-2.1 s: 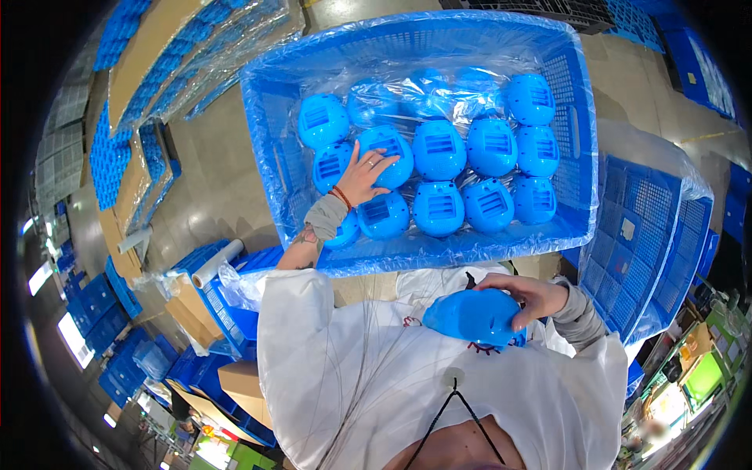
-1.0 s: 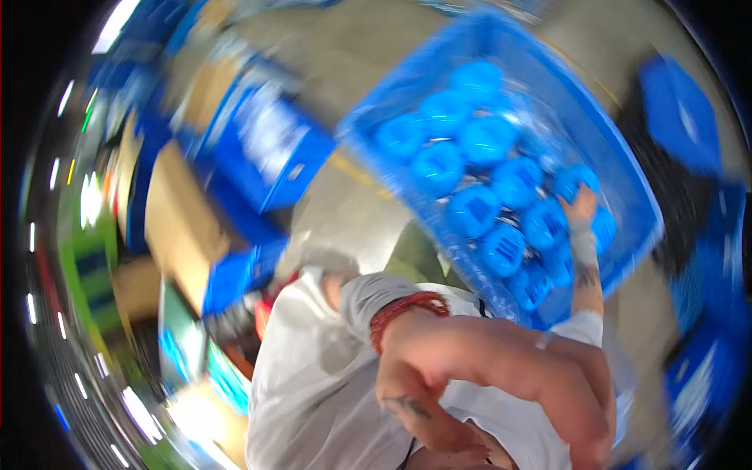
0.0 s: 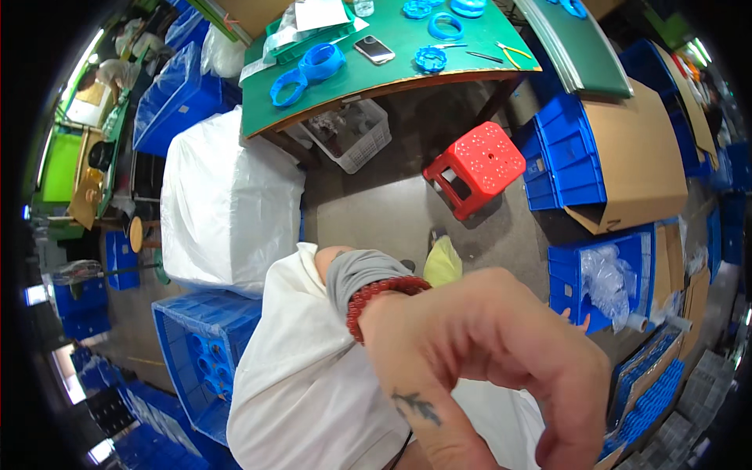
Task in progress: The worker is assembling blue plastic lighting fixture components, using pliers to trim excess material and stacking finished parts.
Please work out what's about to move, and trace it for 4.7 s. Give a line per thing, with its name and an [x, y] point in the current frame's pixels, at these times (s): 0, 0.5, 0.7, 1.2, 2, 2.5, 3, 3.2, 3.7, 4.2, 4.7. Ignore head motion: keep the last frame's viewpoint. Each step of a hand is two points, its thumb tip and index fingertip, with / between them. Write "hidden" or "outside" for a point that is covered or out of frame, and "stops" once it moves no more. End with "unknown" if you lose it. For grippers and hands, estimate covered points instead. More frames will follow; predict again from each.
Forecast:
blue open housing half: [288, 88] [288, 88] [288, 88] [267, 119] [259, 56] [310, 78] [324, 83] [278, 142] [227, 396] [258, 413] [268, 396]
blue open housing half: [445, 26] [445, 26] [445, 26] [434, 37] [276, 55] [319, 82] [323, 86] [279, 143] [227, 384] [259, 408] [270, 392]
blue hollow round housing: [322, 62] [322, 62] [322, 62] [322, 62] [322, 62] [335, 75] [334, 85] [298, 129] [213, 264] [209, 330] [242, 382]
left hand: outside [379, 44]/[375, 63] [339, 104]/[348, 106] [271, 141]/[271, 141] [267, 76]/[266, 82] [313, 97]/[313, 91] [321, 98]/[317, 95] [279, 160]/[269, 155] [243, 407]/[234, 397] [258, 418]/[260, 417] [266, 403]/[270, 399]
right hand: [570, 310]/[589, 316] [522, 116]/[523, 119] [485, 74]/[490, 64] [422, 46]/[448, 29] [281, 76]/[278, 35] [324, 58]/[324, 51] [326, 73]/[324, 72] [289, 118]/[283, 116] [197, 269]/[200, 274] [193, 337]/[194, 330] [228, 391]/[226, 379]

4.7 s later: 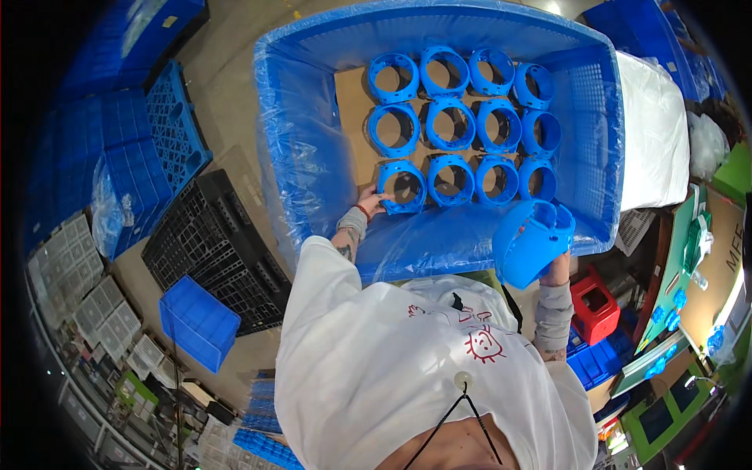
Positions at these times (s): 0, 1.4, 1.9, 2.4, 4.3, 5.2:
blue hollow round housing: [533, 242] [357, 98] [357, 93] [373, 83] hidden hidden
small blue toothed ring: hidden hidden hidden hidden [672, 307] [661, 361]
left hand: [391, 192]/[389, 186] [339, 99]/[329, 105] [323, 110]/[327, 106] [359, 74]/[341, 68] [672, 331]/[669, 333] [660, 338]/[666, 330]
right hand: [541, 243]/[544, 222] [459, 196]/[470, 183] [454, 203]/[461, 191] [532, 285]/[533, 277] [674, 310]/[674, 306] [653, 357]/[656, 362]

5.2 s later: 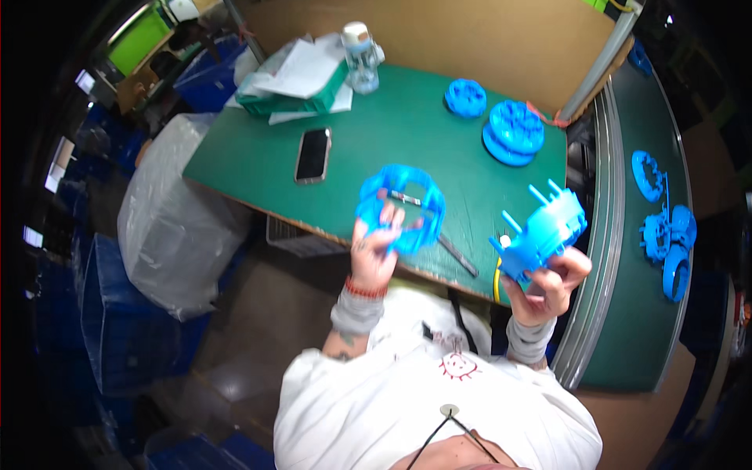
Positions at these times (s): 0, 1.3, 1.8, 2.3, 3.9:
small blue toothed ring: [399, 209] [478, 184] [452, 122] [480, 95] [472, 81]
small blue toothed ring: [543, 234] [484, 207] [472, 135] [499, 105] [467, 90]
small blue toothed ring: [653, 236] [653, 236] [653, 236] [653, 236] [651, 253]
left hand: [389, 228]/[381, 193] [471, 211]/[459, 171] [465, 151]/[426, 105] [450, 117]/[447, 48] [461, 82]/[448, 51]
right hand: [498, 275]/[523, 273] [484, 228]/[537, 206] [469, 132]/[486, 119] [488, 98]/[506, 82] [634, 263]/[652, 265]

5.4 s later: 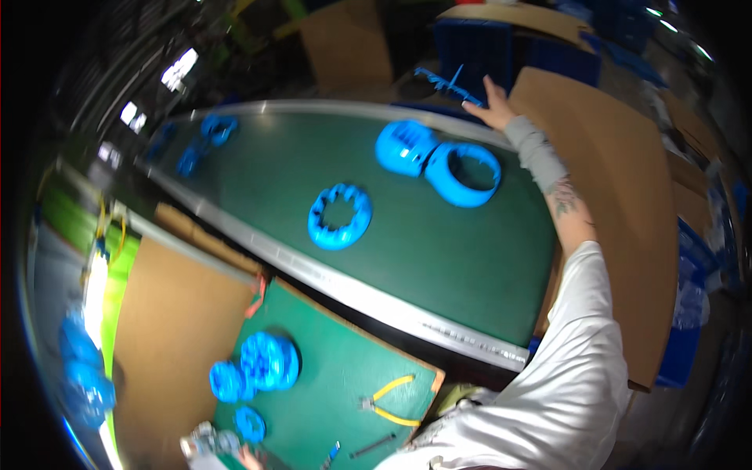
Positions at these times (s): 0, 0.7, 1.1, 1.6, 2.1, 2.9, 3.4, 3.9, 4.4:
blue open housing half: [464, 173] [410, 388] [268, 445] [267, 459] stops
blue domed shell with battery slot: [407, 147] [407, 147] [427, 139] [330, 326] [362, 454] [376, 446] [379, 452] stops
yellow-handled cutting pliers: [387, 402] [387, 402] [387, 402] [387, 402] [386, 394] [430, 406] [406, 461] [401, 463] [396, 456]
left hand: [241, 443]/[239, 445] [398, 412]/[408, 402] [259, 455]/[261, 452] outside/[270, 450] outside/[341, 459] outside/[352, 449] outside/[350, 449] stops
right hand: [463, 107]/[488, 77] [436, 423]/[353, 376] [429, 148]/[466, 108] [395, 309]/[353, 333] [411, 411]/[389, 381] [447, 427]/[434, 392] [438, 467]/[405, 450] [435, 467]/[406, 452] [428, 459]/[402, 446]

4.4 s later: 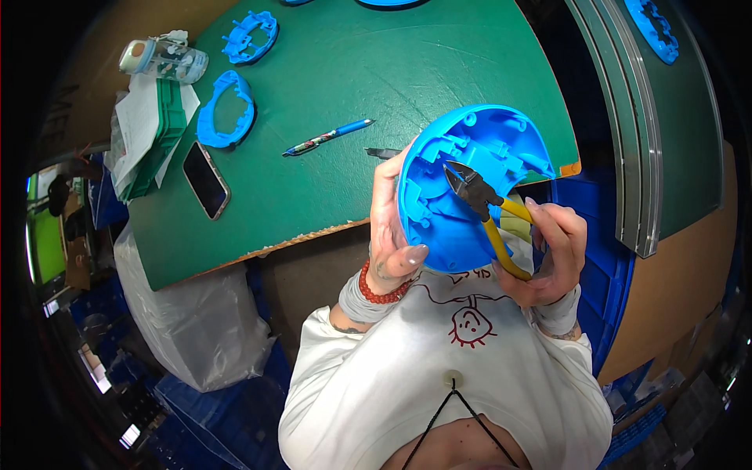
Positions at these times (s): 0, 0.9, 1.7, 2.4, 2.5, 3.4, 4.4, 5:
blue domed shell with battery slot: [470, 186] [317, 133] [225, 142] [216, 137] stops
large blue toothed ring: [651, 28] [651, 28] [651, 28] [403, 20] [395, 18] [375, 43] [322, 32] [320, 31]
yellow-handled cutting pliers: [492, 211] [525, 130] [495, 103] stops
black utility knife: [384, 153] [384, 153] [384, 153] [384, 153] [384, 153] [476, 11] [424, 117] [427, 113]
left hand: [423, 246]/[411, 148] [285, 188]/[283, 145] [198, 183]/[211, 162] [224, 57]/outside [216, 58]/outside [220, 100]/outside [236, 136]/outside [266, 134]/outside
right hand: [506, 255]/[530, 202] [522, 186]/[545, 128] [621, 54]/[652, 40] outside outside [443, 27]/outside [414, 131]/[430, 113] [416, 127]/[435, 111]

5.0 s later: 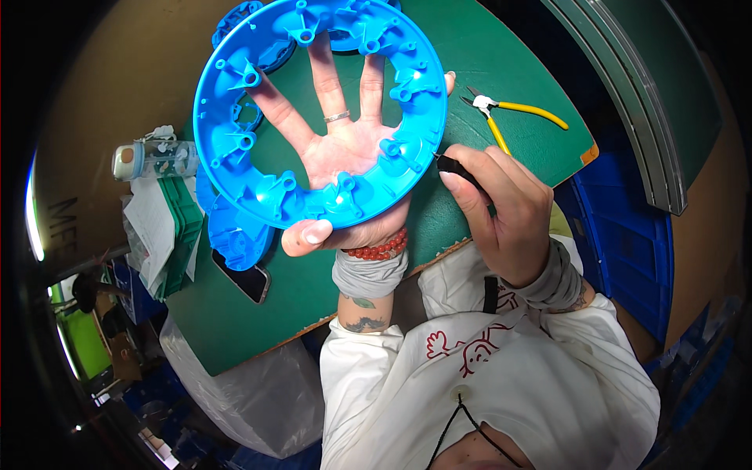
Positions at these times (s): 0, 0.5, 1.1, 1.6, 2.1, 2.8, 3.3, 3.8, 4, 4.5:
large blue toothed ring: [321, 112] hidden hidden [337, 105] [340, 93] [310, 132] stops
yellow-handled cutting pliers: [503, 116] [503, 116] [503, 116] [503, 116] [503, 116] [504, 112] [459, 109] [434, 117] stops
black utility knife: [463, 175] [468, 179] [470, 170] [476, 170] [454, 138] [438, 180] stops
right hand: [445, 179]/[457, 156] [450, 181]/[458, 167] [462, 166]/[468, 176] [469, 165]/[475, 179] [463, 153]/[454, 124] [508, 165]/[531, 96] [493, 142]/[488, 90] [417, 105]/[418, 54] [383, 49]/[390, 46] [405, 82]/[422, 72]

